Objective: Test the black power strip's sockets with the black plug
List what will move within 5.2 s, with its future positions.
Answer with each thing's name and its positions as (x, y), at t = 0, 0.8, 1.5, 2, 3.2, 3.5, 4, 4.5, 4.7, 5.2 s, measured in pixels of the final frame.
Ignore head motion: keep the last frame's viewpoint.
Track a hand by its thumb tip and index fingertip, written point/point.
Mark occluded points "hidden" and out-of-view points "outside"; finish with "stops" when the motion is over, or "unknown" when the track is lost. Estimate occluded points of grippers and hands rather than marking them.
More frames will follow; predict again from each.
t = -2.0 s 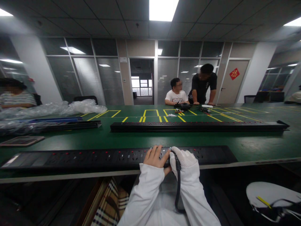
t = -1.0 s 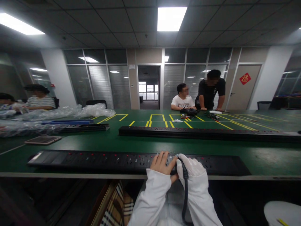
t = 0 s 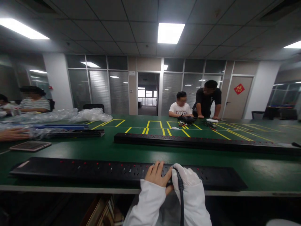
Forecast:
black plug with cable: (179, 178) (180, 173) (179, 172) (181, 166) (192, 173) (194, 176) (173, 183) (175, 183) (174, 181) (174, 179)
long black power strip with red lights: (136, 175) (133, 171) (132, 174) (131, 172) (130, 173) (131, 174) (115, 175) (116, 176) (116, 175) (117, 173)
left hand: (174, 183)/(173, 166) (171, 178)/(172, 164) (171, 177)/(171, 163) (173, 178)/(170, 162) (184, 182)/(180, 160) (181, 185)/(181, 163) (158, 184)/(166, 167) (159, 187)/(167, 170) (160, 185)/(167, 168) (161, 184)/(167, 167)
right hand: (176, 170)/(176, 164) (174, 167)/(175, 162) (175, 163)/(175, 161) (176, 158)/(175, 160) (186, 163)/(187, 161) (188, 168)/(188, 162) (169, 178)/(170, 167) (170, 178)/(172, 169) (170, 177)/(171, 168) (170, 177)/(171, 166)

